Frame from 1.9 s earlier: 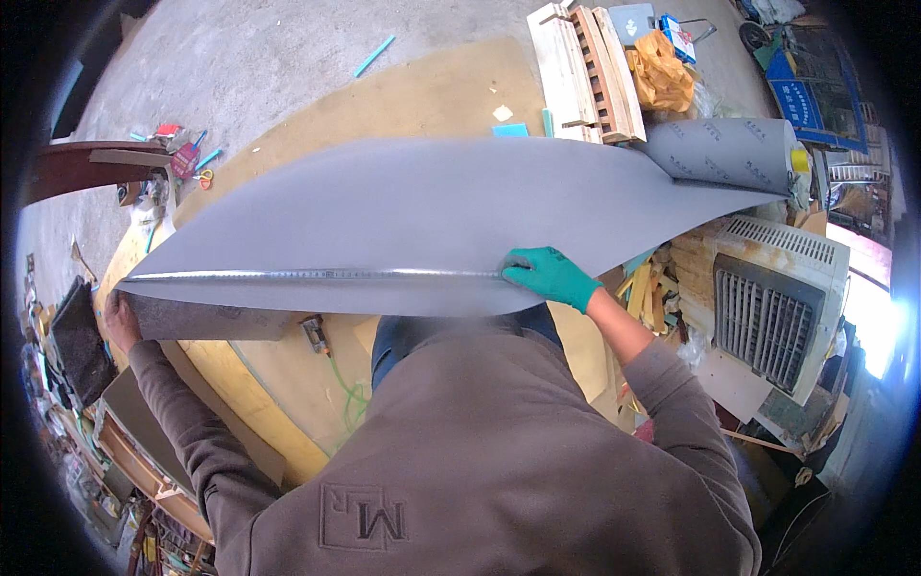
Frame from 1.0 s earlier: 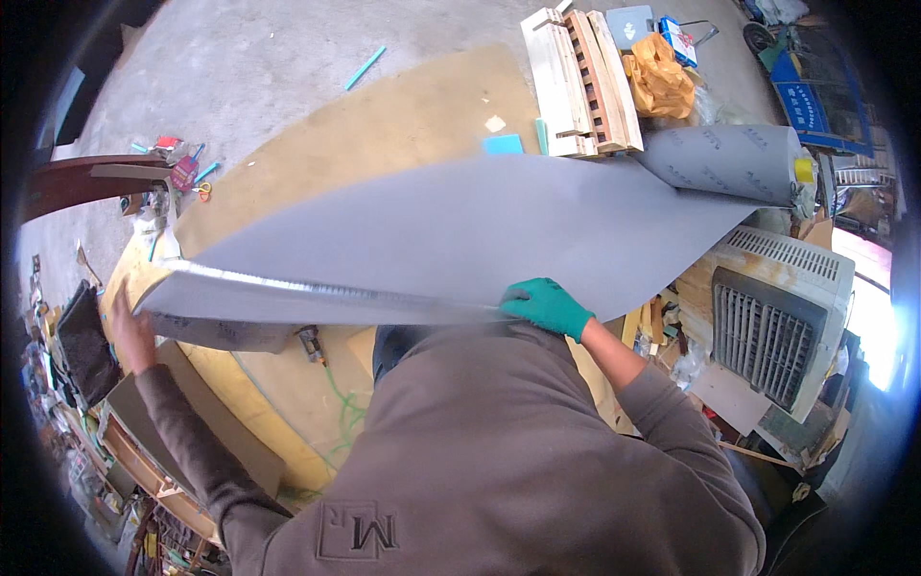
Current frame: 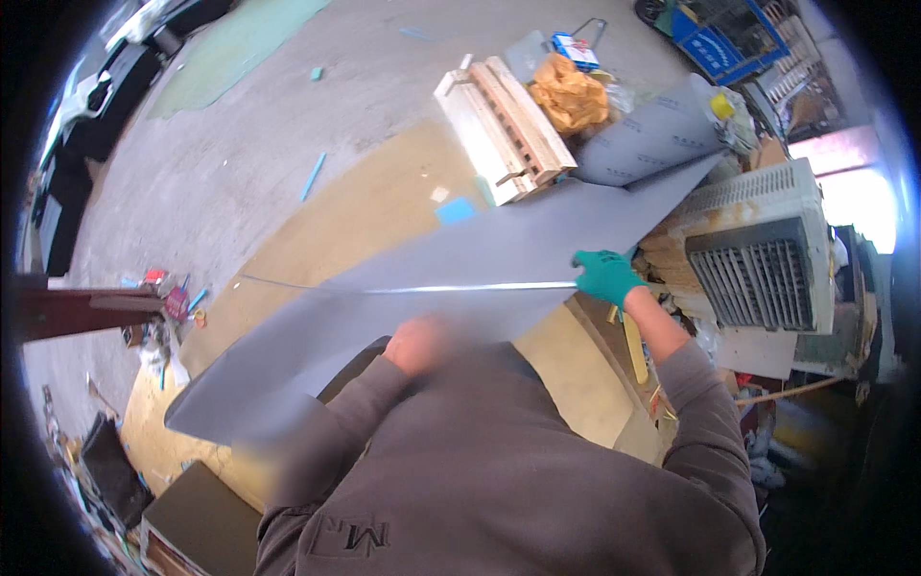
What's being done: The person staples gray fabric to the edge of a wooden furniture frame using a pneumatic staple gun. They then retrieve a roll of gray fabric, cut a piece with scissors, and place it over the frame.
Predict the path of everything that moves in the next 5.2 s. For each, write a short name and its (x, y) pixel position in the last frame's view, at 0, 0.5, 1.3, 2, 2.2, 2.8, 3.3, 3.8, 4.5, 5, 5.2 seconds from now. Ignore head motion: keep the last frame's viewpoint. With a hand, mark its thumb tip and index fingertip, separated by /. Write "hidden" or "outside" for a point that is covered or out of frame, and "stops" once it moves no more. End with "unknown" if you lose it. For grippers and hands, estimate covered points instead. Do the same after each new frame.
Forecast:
gray fabric sheet: (432, 274) (512, 246) (545, 192) (510, 200) (488, 237) (389, 320) (418, 138) (548, 167) (507, 220) stops
blue and yellow tape measure: (587, 282) (684, 360) (716, 110) (705, 101) stops
left hand: (449, 340)/(443, 339) (414, 305)/(406, 309) (405, 322)/(389, 325) (572, 226)/(568, 217) (626, 235)/(622, 223) (580, 314)/(572, 315) (533, 282)/(524, 276) (480, 364)/(485, 356) (546, 421)/(547, 413) (541, 398)/(545, 389) (538, 399)/(543, 391)
right hand: (579, 277)/(577, 262) (674, 362)/(686, 352) (709, 110)/(710, 109) (596, 87)/(583, 82) (497, 215)/(475, 194) (400, 342)/(402, 350) (537, 1)/outside (662, 189)/(646, 181) (540, 227)/(521, 190) (504, 255)/(485, 229) (511, 212)/(492, 192)

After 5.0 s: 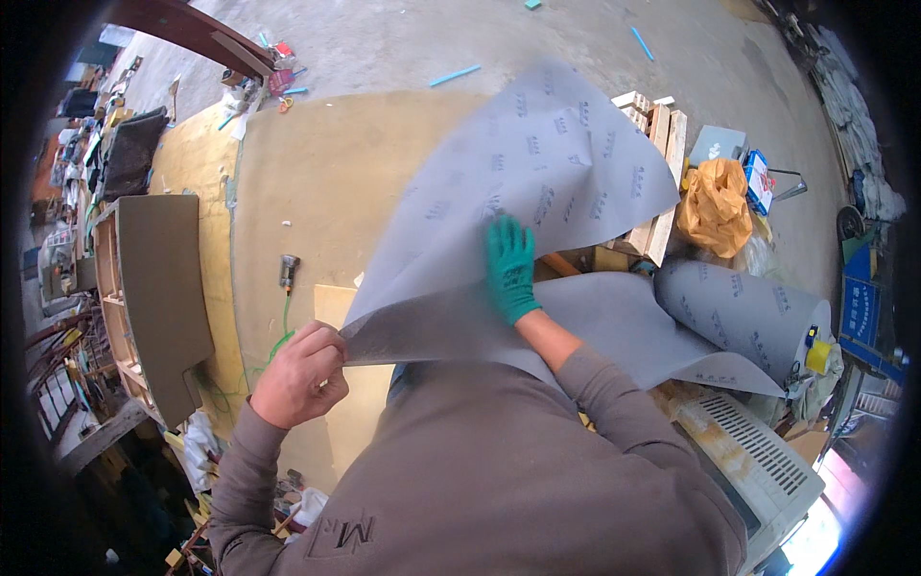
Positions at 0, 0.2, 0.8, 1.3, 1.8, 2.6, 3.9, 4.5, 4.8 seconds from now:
gray fabric sheet: (489, 223) (494, 221) (497, 252) (500, 276) (529, 291) (537, 273) (504, 280) (519, 284) (515, 276)
left hand: (331, 372)/(331, 369) (328, 371)/(327, 367) (316, 367)/(317, 366) (311, 326)/(310, 328) (313, 295)/(312, 297) (318, 269)/(316, 267) (365, 339)/(381, 334) (423, 339)/(442, 325) (397, 377)/(447, 355)
right hand: (491, 261)/(493, 224) (536, 235)/(532, 201) (604, 335)/(589, 327) (596, 354)/(588, 344) (605, 385)/(599, 371) (627, 353)/(620, 336) (673, 371)/(662, 352) (666, 405)/(662, 384) (648, 409)/(652, 379)

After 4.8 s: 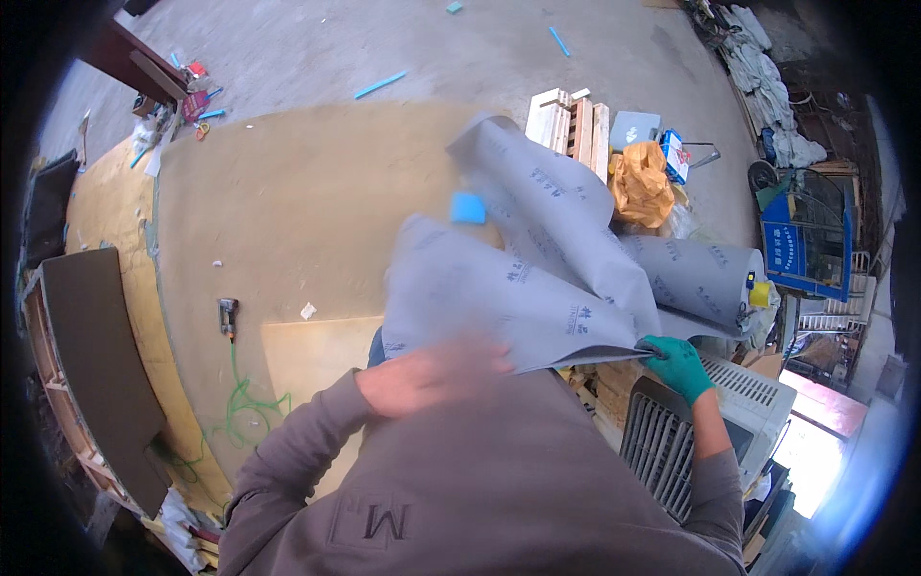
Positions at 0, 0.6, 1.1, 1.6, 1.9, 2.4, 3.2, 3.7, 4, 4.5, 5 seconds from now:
gray fabric sheet: (525, 281) (519, 273) (533, 279) (553, 309) (555, 302) (589, 303) (624, 294) (641, 290) (647, 304) (599, 329) (603, 261)
left hand: (473, 401)/(505, 367) (450, 347)/(480, 336) (432, 328)/(422, 321) (493, 407)/(497, 368) (466, 333)/(464, 320) (462, 300)/(439, 298) (446, 254)/(427, 264) (432, 238)/(423, 247) (415, 219)/(405, 223) (472, 327)/(470, 313) (586, 293)/(589, 224)
right hand: (646, 366)/(642, 342) (576, 356)/(553, 336) (608, 358)/(584, 343) (618, 364)/(593, 352) (675, 335)/(642, 323) (746, 334)/(727, 315) (763, 355)/(749, 336) (764, 362)/(753, 342) (768, 363)/(757, 337) (733, 364)/(710, 339) (641, 267)/(629, 252)

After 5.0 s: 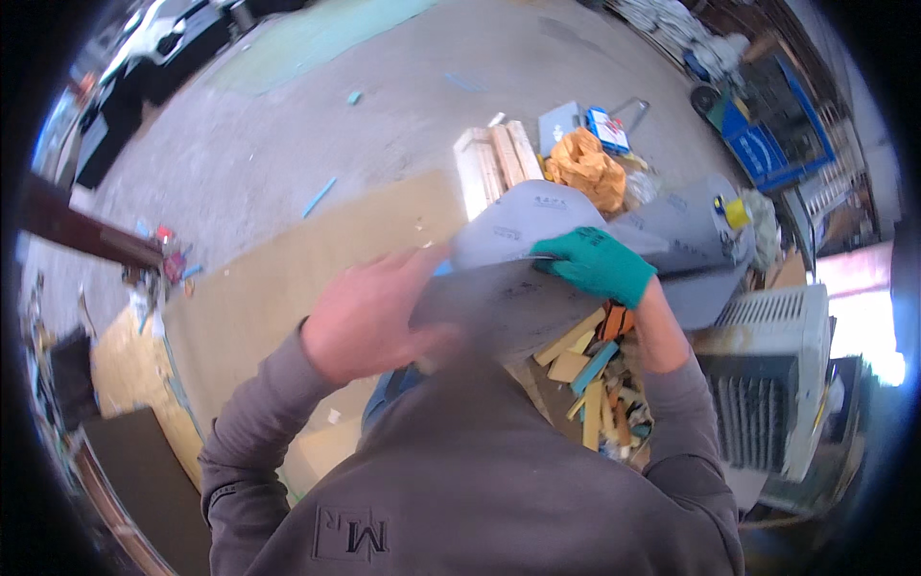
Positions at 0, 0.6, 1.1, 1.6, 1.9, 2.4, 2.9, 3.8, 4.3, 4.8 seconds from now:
gray fabric sheet: (511, 281) (584, 256) (567, 277) (541, 253) (557, 237) (545, 368) (558, 416) (510, 308) stops
large black scissors: hidden (752, 234) (739, 240) (732, 272) (625, 420) (362, 480) (266, 440) (347, 296) (381, 308) (311, 238)
left hand: (447, 328)/(435, 267) (401, 297)/(391, 293) (373, 300)/(364, 296) (389, 244)/(384, 237) (447, 240)/(434, 234) (627, 410)/(611, 399) (619, 415)/(607, 413) (472, 284)/(468, 283) (443, 279)/(436, 278) (426, 295)/(414, 289)
right hand: (550, 268)/(536, 259) (611, 218)/(604, 200) (716, 243)/(726, 252) (744, 279)/(740, 271) (617, 441)/(613, 418) (345, 461)/(345, 456) (268, 405)/(268, 407) (366, 287)/(381, 285) (407, 291)/(411, 295) (324, 203)/(362, 193)

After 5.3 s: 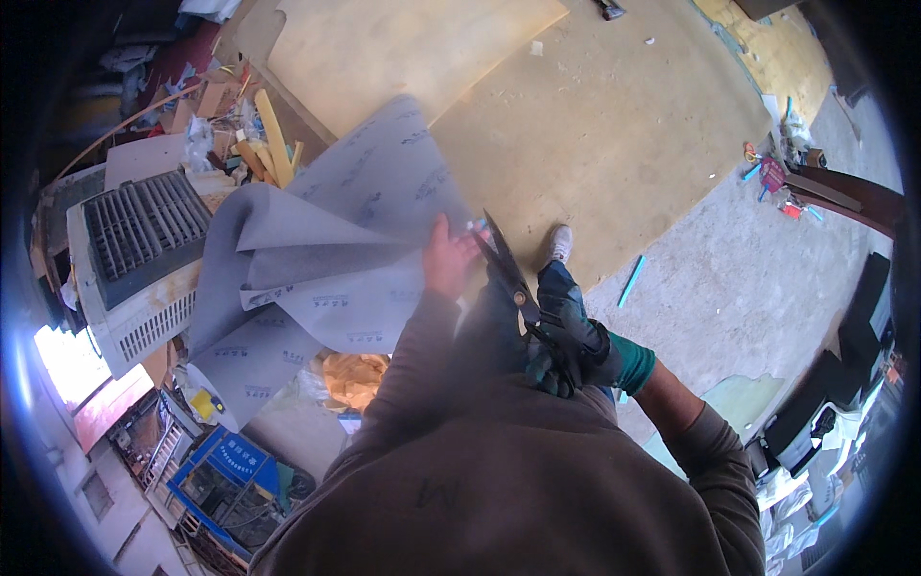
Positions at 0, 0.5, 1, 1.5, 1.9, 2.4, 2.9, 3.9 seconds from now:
gray fabric sheet: (345, 238) (348, 237) (347, 237) (344, 238) (341, 241) (338, 244) (331, 245) (310, 236)
large black scissors: (524, 302) (504, 291) (496, 289) (487, 288) (480, 290) (463, 278) (450, 271) (415, 213)
left hand: (439, 216)/(466, 220) (442, 219)/(462, 223) (449, 227)/(458, 225) (444, 239)/(451, 236) (445, 247)/(445, 240) (433, 249)/(442, 252) (423, 264)/(429, 256) (407, 295)/(413, 291)
right hand: (571, 323)/(531, 338) (529, 337)/(505, 325) (518, 322)/(495, 323) (497, 352)/(482, 328) (479, 347)/(469, 317) (468, 314)/(451, 301) (454, 284)/(436, 277) (424, 183)/(403, 211)

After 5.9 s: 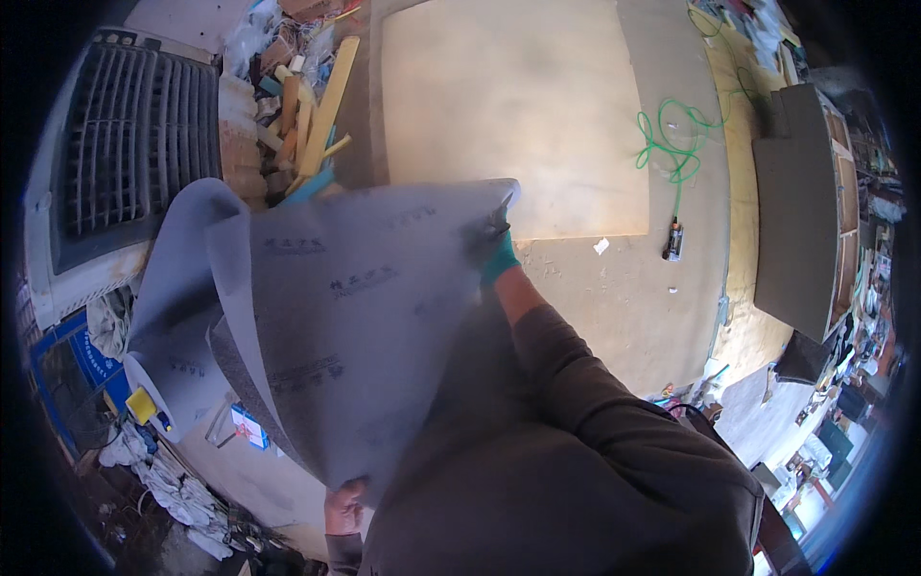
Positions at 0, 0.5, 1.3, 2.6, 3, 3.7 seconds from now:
gray fabric sheet: (345, 317) (340, 315) (330, 367) (285, 378) (253, 386) (286, 372)
large black scissors: (497, 219) (495, 191) (558, 113) (150, 358) (146, 371) (146, 371)
left hand: (357, 485)/(350, 465) (326, 509)/(320, 493) (325, 546)/(329, 542) (401, 486)/(406, 481) (333, 499)/(345, 497) (352, 520)/(372, 507)
right hand: (503, 204)/(482, 219) (505, 175)/(481, 189) (538, 110)/(525, 132) (156, 370)/(151, 365) (198, 317)/(190, 315) (251, 271)/(245, 262)

